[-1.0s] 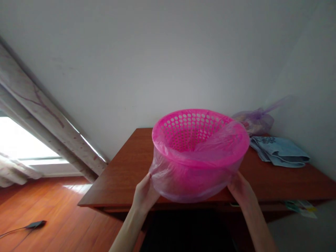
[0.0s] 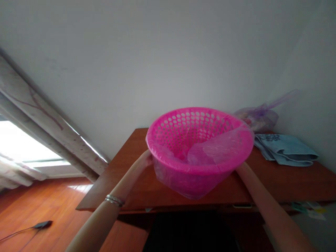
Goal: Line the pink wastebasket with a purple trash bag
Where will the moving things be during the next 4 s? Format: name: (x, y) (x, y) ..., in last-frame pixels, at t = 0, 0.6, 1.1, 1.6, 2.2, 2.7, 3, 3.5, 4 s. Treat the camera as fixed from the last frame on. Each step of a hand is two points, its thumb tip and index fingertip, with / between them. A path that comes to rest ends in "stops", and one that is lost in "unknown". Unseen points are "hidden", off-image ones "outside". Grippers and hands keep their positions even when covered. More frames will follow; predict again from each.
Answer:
empty purple trash bag: hidden hidden (205, 155) (205, 152) (206, 153) (206, 157) (205, 159) (204, 165) (205, 144)

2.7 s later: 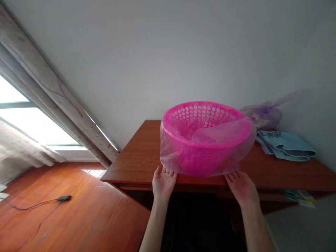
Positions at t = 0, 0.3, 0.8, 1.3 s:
empty purple trash bag: (209, 145) (208, 147) (207, 147) (210, 126)
left hand: (163, 166)/(164, 161) (163, 168)/(165, 163) (164, 174)/(162, 166) (151, 141)/(158, 124)
right hand: (238, 171)/(237, 167) (237, 172)/(236, 169) (254, 167)/(247, 162) (285, 137)/(262, 123)

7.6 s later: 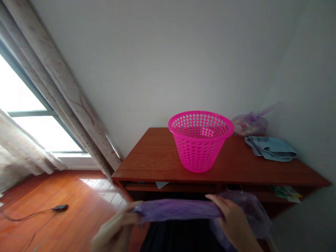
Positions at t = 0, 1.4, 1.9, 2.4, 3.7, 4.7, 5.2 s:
empty purple trash bag: (210, 211) (185, 175) (194, 201) (183, 240) (184, 230) (180, 213) (182, 215)
left hand: (126, 212)/(127, 216) (156, 197)/(159, 190) (198, 249)/(205, 248) outside/(191, 214) (168, 216)/(169, 215) (182, 206)/(184, 191) (187, 218)/(177, 195)
right hand: (227, 218)/(208, 198) (197, 204)/(187, 202) (190, 212)/(185, 212) outside (190, 237)/(184, 238) (182, 231)/(186, 196) unknown

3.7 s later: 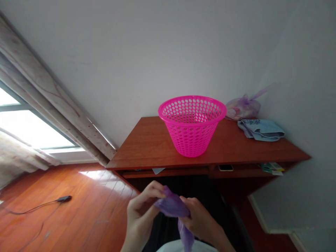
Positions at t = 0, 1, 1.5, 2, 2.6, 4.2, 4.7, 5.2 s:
empty purple trash bag: (176, 210) (173, 196) (175, 197) (171, 203) (238, 178) (283, 128) stops
knotted purple bag of trash: (243, 109) (243, 109) (243, 109) (243, 109) (243, 109) (243, 106) (239, 87) (231, 56)
left hand: (159, 200)/(160, 199) (175, 189)/(176, 176) (179, 199)/(170, 180) (172, 190)/(169, 178) unknown
right hand: (183, 214)/(178, 215) (176, 210)/(179, 180) unknown

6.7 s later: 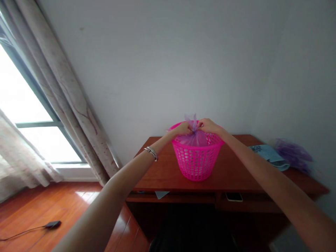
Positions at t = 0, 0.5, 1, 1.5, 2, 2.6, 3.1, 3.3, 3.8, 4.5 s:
left hand: (191, 131)/(191, 134) (191, 130)/(189, 131) (191, 131)/(194, 131) (187, 128)/(190, 128) (186, 126)/(186, 125) (190, 127)/(189, 129) (191, 128)/(193, 130) (191, 129)/(190, 133) (197, 129)/(191, 134) (187, 123)/(189, 124)
right hand: (198, 129)/(198, 131) (196, 133)/(194, 131) (196, 127)/(196, 128) (200, 125)/(197, 126) (197, 127)/(196, 129) (206, 122)/(205, 125) (195, 130)/(197, 130) (198, 124)/(200, 126) (201, 119)/(198, 121) (200, 123)/(195, 125)

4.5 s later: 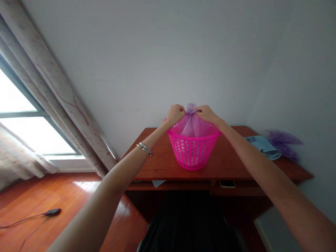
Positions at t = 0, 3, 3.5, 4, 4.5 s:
left hand: (183, 113)/(186, 114) (187, 117)/(190, 118) (187, 117)/(190, 118) (187, 116)/(189, 117) (192, 115)/(193, 116)

